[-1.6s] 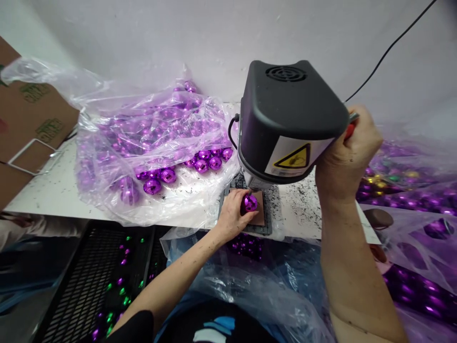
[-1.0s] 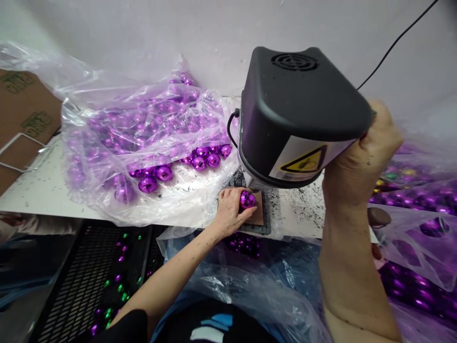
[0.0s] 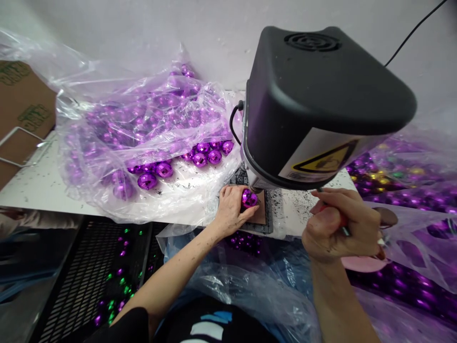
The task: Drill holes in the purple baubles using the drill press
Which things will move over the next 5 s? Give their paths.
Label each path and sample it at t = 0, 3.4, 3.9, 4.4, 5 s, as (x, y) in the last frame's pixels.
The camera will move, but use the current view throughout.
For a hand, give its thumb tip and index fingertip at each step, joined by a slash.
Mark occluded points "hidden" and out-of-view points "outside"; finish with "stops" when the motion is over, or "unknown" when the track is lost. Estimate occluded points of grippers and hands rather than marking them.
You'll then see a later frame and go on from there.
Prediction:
shiny purple bauble: hidden (172, 172) (180, 176) (223, 199) (249, 201)
left hand: (256, 204)/(250, 192) (188, 185)/(189, 178) (191, 178)/(187, 166) (224, 198)/(225, 187) (253, 209)/(252, 189)

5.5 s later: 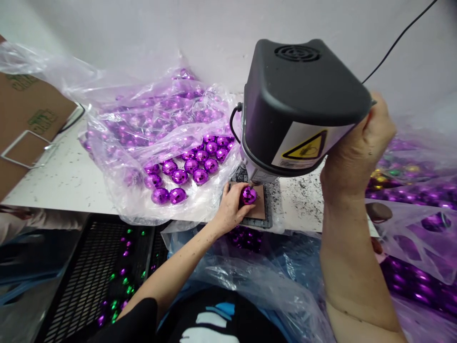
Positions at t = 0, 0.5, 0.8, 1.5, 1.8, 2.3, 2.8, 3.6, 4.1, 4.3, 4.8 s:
shiny purple bauble: (248, 195) (250, 195) (250, 194) (250, 195) (250, 195) (250, 196) (233, 239) hidden hidden hidden hidden
shiny purple bauble: (211, 165) (211, 165) (211, 165) (211, 165) (211, 165) (211, 165) (211, 165) (233, 197) (247, 196) stops
drill press lever with red grip: (368, 114) (374, 132) (347, 193) (325, 206) (318, 205) (379, 151) (375, 137) (367, 114) (367, 114) (367, 115) (354, 185)
left hand: (254, 204)/(251, 187) (257, 199)/(251, 189) (255, 199)/(250, 189) (256, 199)/(250, 189) (256, 199)/(249, 189) (257, 202)/(250, 188) (239, 210)/(235, 190) (233, 194)/(236, 191) (252, 202)/(249, 187) (256, 200)/(250, 188) (255, 199)/(249, 189)
right hand: (371, 93)/(334, 123) (367, 115)/(335, 136) (323, 185)/(326, 176) (308, 195)/(304, 188) (307, 198)/(301, 194) (358, 135)/(331, 144) (350, 93)/(337, 122) (366, 94)/(339, 123) (365, 93)/(338, 123) (366, 93)/(339, 123) (329, 174)/(330, 168)

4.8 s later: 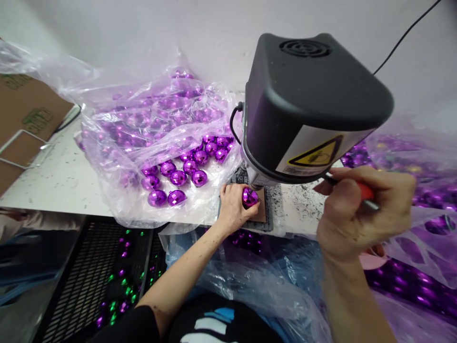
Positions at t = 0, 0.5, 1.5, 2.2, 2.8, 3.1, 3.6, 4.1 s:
shiny purple bauble: (199, 177) (199, 177) (199, 177) (202, 175) (232, 200) (240, 194) (249, 197) (250, 198)
drill press lever with red grip: (363, 191) (335, 213) (384, 140) hidden hidden (380, 111) hidden hidden
left hand: (255, 201)/(249, 192) (255, 202)/(249, 191) (255, 204)/(248, 191) (196, 183)/(204, 171) (236, 198)/(234, 191) (245, 198)/(241, 184) (255, 204)/(253, 190) (256, 202)/(252, 190)
right hand: (334, 179)/(335, 173) (311, 202)/(310, 196) (364, 129)/(338, 139) (350, 95)/(340, 126) (370, 98)/(342, 125) (375, 98)/(340, 125) (378, 96)/(339, 125) unknown

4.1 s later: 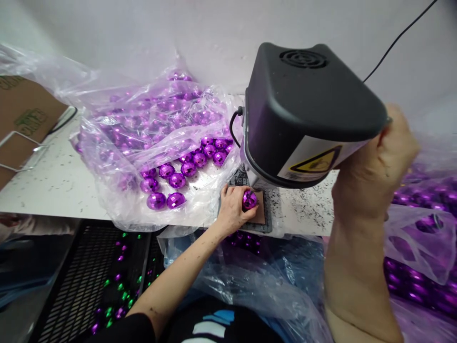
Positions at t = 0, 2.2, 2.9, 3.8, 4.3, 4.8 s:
shiny purple bauble: (177, 180) hidden (211, 201) (249, 199) stops
drill press lever with red grip: hidden hidden hidden (376, 122) (351, 205) (339, 215)
left hand: (255, 204)/(252, 192) (195, 193)/(193, 181) (202, 193)/(217, 192) (255, 204)/(251, 192) stops

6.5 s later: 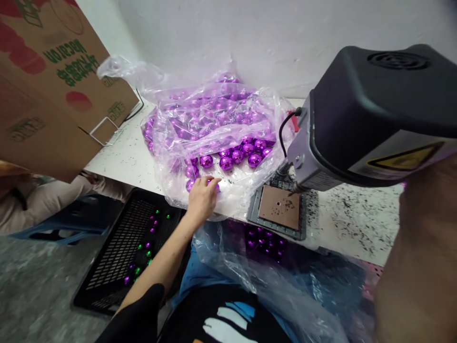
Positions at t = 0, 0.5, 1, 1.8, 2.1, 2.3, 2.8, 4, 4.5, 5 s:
shiny purple bauble: (212, 186) (228, 183) (273, 197) (281, 201) (282, 201) (282, 202) (282, 201) hidden hidden hidden
shiny purple bauble: (226, 164) (226, 164) (226, 164) (226, 164) (226, 164) (226, 164) (226, 164) (226, 164) (236, 186) (271, 199)
drill press lever with red grip: hidden hidden hidden outside (412, 222) (404, 224) (386, 222) hidden hidden outside
left hand: (219, 190)/(223, 181) (229, 175)/(234, 173) (282, 204)/(276, 187) (288, 207)/(286, 195) (287, 207)/(286, 195) (288, 207)/(286, 195) (288, 207)/(285, 194) (240, 188)/(246, 176) (238, 188)/(239, 173) (281, 206)/(275, 191)

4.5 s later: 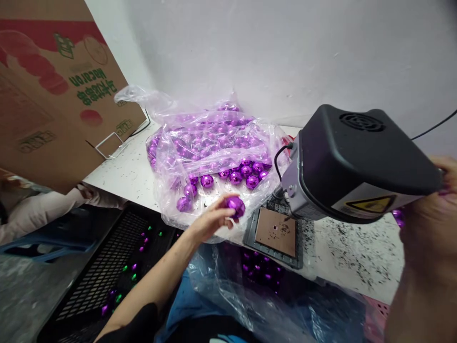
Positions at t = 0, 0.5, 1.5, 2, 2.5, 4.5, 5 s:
shiny purple bauble: (235, 207) (269, 222) (281, 224) (281, 225) (281, 224) hidden hidden
shiny purple bauble: (184, 204) (184, 204) (184, 204) (184, 204) (184, 204) (184, 204) (216, 199)
drill press lever with red grip: hidden (435, 171) (450, 177) (392, 262) (378, 265) hidden hidden
left hand: (237, 210)/(238, 195) (279, 230)/(273, 214) (287, 231)/(283, 216) (286, 232)/(284, 217) (286, 232)/(283, 219) (181, 191)/(176, 187) (222, 202)/(218, 190)
right hand: (389, 162)/(391, 158) (396, 162)/(391, 173) (399, 162)/(395, 179) (365, 234)/(362, 241) (354, 244)/(348, 240) unknown

